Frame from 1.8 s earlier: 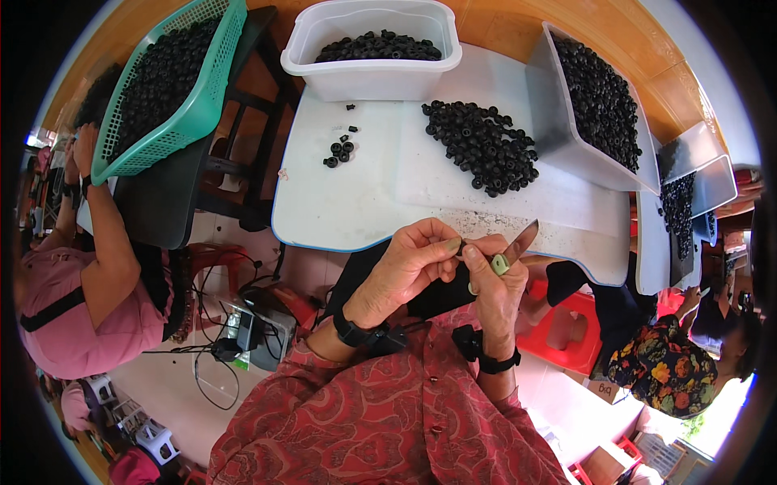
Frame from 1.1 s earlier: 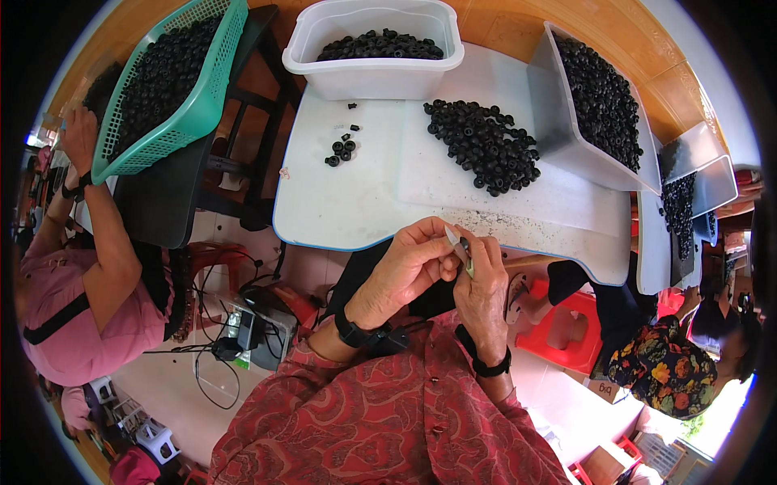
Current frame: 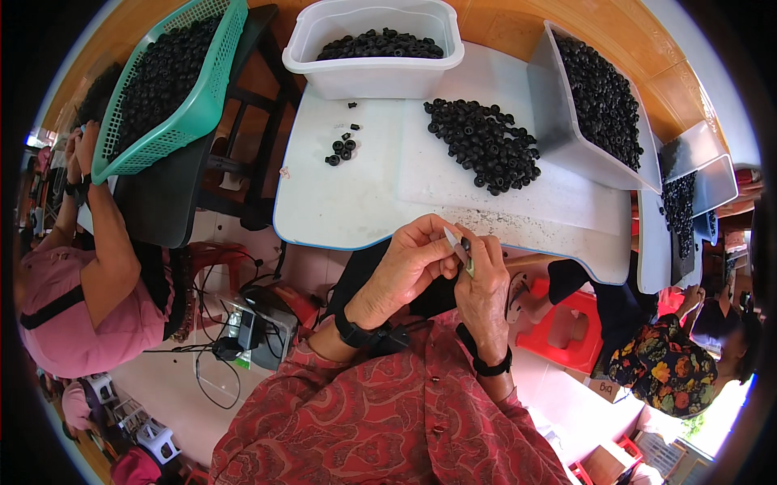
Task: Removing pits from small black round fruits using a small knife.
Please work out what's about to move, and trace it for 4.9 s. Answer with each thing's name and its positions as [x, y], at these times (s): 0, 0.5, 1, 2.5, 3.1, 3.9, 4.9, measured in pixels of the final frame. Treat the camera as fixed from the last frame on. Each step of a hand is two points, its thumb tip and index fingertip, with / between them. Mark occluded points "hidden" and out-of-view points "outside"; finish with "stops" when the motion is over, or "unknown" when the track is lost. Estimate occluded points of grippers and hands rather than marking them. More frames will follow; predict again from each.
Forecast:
small knife with pale green handle: [463, 255] [471, 258] [502, 256] [466, 256] [491, 254] [525, 265] [534, 284]
small black round fruit: [464, 245] [462, 249] [462, 247] [460, 249] [460, 247] [483, 256] [495, 267]
left hand: [451, 238]/[452, 235] [453, 241]/[452, 241] [453, 238]/[454, 240] [448, 236]/[449, 237] [453, 237]/[453, 241] [472, 242]/[471, 248] [485, 256]/[489, 255]
right hand: [469, 261]/[461, 226] [469, 260]/[459, 227] [474, 248]/[467, 239] [467, 259]/[456, 225] [470, 247]/[466, 233] [501, 252]/[487, 260] [502, 271]/[500, 256]

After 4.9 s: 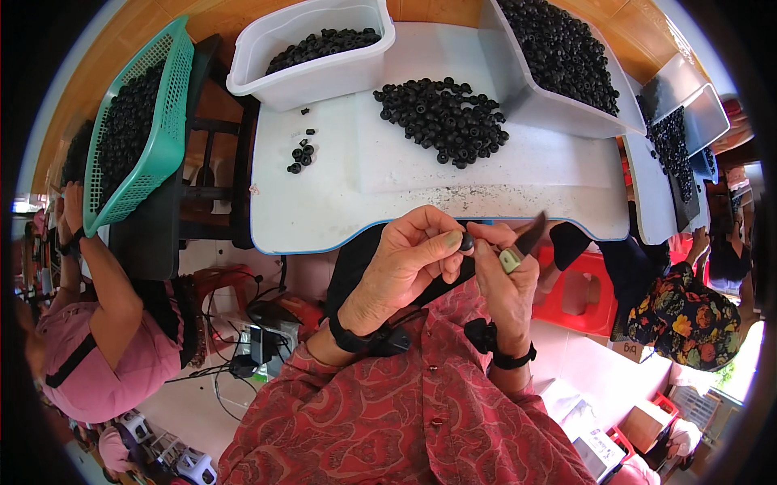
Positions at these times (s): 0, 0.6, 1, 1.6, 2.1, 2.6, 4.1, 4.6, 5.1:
small knife with pale green handle: [515, 253] [470, 252] [473, 251] [468, 253] [462, 253] [497, 245] [488, 237] stops
small black round fruit: [466, 242] [461, 238] [462, 249] [454, 244] [451, 236] [451, 232] hidden hidden hidden
left hand: [451, 234]/[455, 231] [444, 228]/[450, 223] [449, 240]/[451, 236] [441, 235]/[443, 232] [435, 230]/[441, 230] [441, 225]/[440, 228] [449, 166]/[442, 152] [449, 208]/[451, 194] [443, 216]/[451, 205]
right hand: [478, 245]/[472, 230] [469, 252]/[456, 216] [469, 248]/[455, 216] [466, 252]/[453, 217] [466, 254]/[452, 219] [460, 234]/[457, 235] [457, 232]/[456, 240] [454, 229]/[463, 209] [452, 230]/[458, 217]

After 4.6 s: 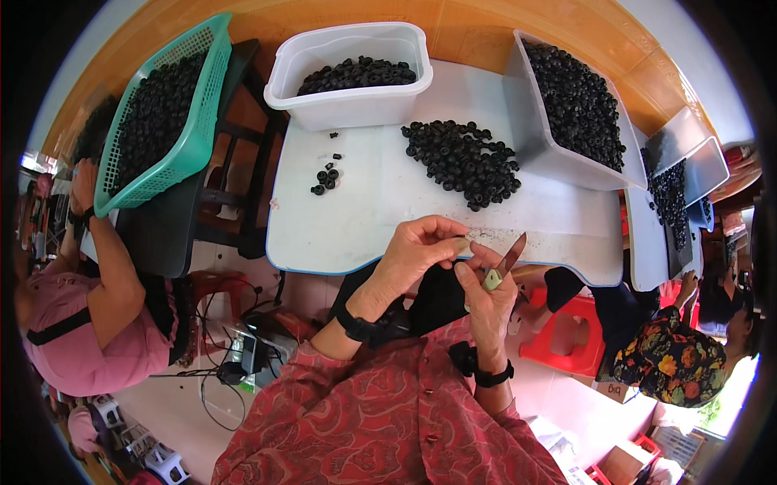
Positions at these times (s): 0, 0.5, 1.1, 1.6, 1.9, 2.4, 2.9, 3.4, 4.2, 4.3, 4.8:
small knife with pale green handle: [497, 274] [497, 277] [502, 276] [501, 274] [466, 278] [465, 277] [464, 278] [500, 280] [497, 279] [496, 279] [491, 273]
small black round fruit: [463, 251] [460, 259] [461, 262] [458, 264] [458, 263] [458, 263] [455, 270] [458, 271] [457, 270] [455, 270] [439, 228]
left hand: [460, 246]/[463, 234] [455, 254]/[463, 244] [450, 254]/[456, 253] [446, 252]/[456, 253] [446, 251]/[458, 248] [448, 256]/[456, 251] [446, 263]/[449, 259] [448, 264]/[450, 264] [445, 262]/[450, 263] [449, 261]/[451, 264] [431, 218]/[433, 223]
right hand: [463, 267]/[472, 249] [462, 268]/[468, 256] [466, 267]/[468, 262] [476, 267]/[470, 262] [466, 281]/[462, 250] [467, 278]/[458, 243] [464, 281]/[456, 245] [471, 270]/[465, 272] [465, 272]/[462, 272] stops

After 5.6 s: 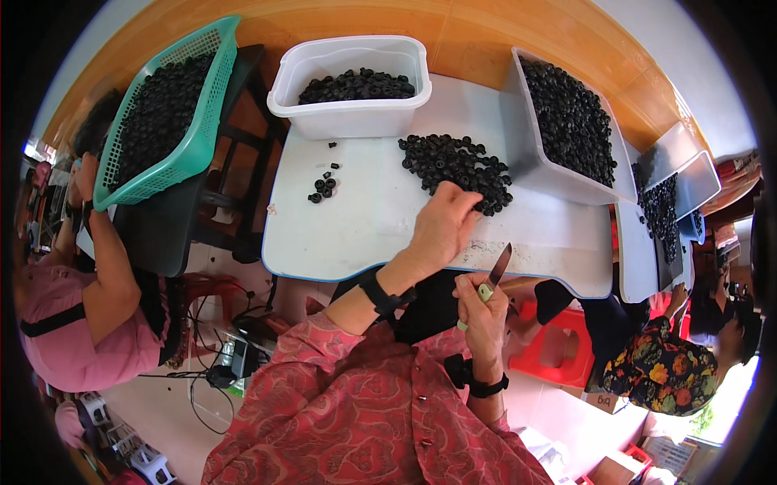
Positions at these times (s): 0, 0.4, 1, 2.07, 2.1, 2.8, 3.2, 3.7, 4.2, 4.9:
small knife with pale green handle: [489, 286] [489, 285] [481, 286] [481, 287] [481, 287] [476, 285] [480, 285] [475, 287] [475, 286] [456, 289]
small black round fruit: hidden hidden hidden hidden hidden [424, 210] [427, 256] [433, 275] [434, 280] [425, 276]
left hand: [476, 215]/[477, 200] [473, 225]/[476, 211] [445, 222]/[441, 192] [460, 193]/[461, 178] [459, 195]/[461, 180] [417, 203]/[424, 198] [414, 250]/[430, 244] [425, 273]/[429, 268] [427, 281]/[432, 272] [411, 266]/[424, 265]
right hand: [464, 278]/[461, 286] [464, 278]/[461, 285] [457, 279]/[454, 286] [457, 281]/[456, 287] [457, 281]/[457, 287] [451, 279]/[449, 287] [454, 274]/[449, 271] [445, 276]/[441, 277] [449, 277]/[443, 281] [439, 281]/[440, 263]

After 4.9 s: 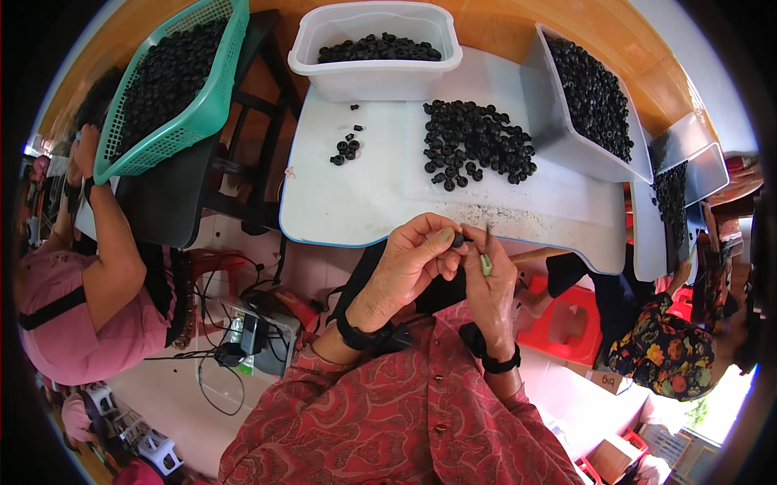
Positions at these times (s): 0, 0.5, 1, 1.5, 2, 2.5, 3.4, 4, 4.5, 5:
small knife with pale green handle: [486, 255] [462, 256] [463, 258] [479, 241] [504, 257] [500, 254] [497, 251] [493, 251] [498, 251] [518, 251]
small black round fruit: [456, 240] [459, 243] [459, 246] [470, 268] [461, 247] [460, 244] hidden hidden hidden hidden
small black round fruit: hidden hidden hidden hidden hidden [437, 178] [437, 178] [442, 176] [454, 185] [480, 235]
left hand: [443, 229]/[455, 229] [444, 236]/[452, 234] [446, 240]/[454, 235] [458, 259]/[468, 257] [451, 239]/[454, 240] [449, 235]/[452, 238] [374, 45]/[385, 53] [439, 186]/[441, 169] [453, 194]/[454, 178] [473, 239]/[476, 226]
right hand: [468, 246]/[470, 228] [469, 263]/[460, 221] [464, 259]/[456, 223] [477, 247]/[477, 223] [469, 247]/[466, 245] [469, 242]/[466, 249] [472, 245]/[467, 253] [465, 245]/[464, 253] [473, 242]/[469, 247] [494, 239]/[487, 239]

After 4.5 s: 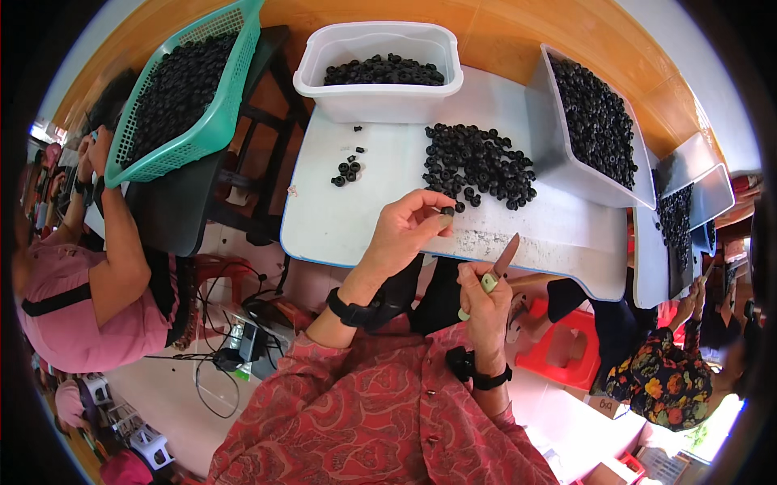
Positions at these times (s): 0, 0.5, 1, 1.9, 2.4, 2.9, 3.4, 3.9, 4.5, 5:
small knife with pale green handle: [492, 278] [510, 279] [512, 281] [471, 279] [471, 281] [469, 282] [461, 280] [505, 283] [504, 279] [491, 275]
small black round fruit: [447, 212] [470, 263] [471, 268] [472, 270] [470, 271] [470, 273] [458, 274] [462, 272] [461, 271] [457, 259]
left hand: [448, 220]/[451, 204] [465, 266]/[470, 253] [464, 271]/[473, 258] [456, 266]/[465, 257] [455, 266]/[465, 259] [455, 267]/[461, 264] [448, 267]/[451, 266] [454, 265]/[456, 266] [451, 262]/[456, 263] [448, 249]/[451, 252]
right hand: [467, 268]/[463, 272] [487, 266]/[480, 266] [486, 269]/[479, 272] [473, 287]/[470, 248] [468, 283]/[467, 248] [461, 283]/[465, 249] [463, 285]/[459, 255] [473, 271]/[467, 273] [474, 269]/[469, 277] [460, 266]/[461, 269]

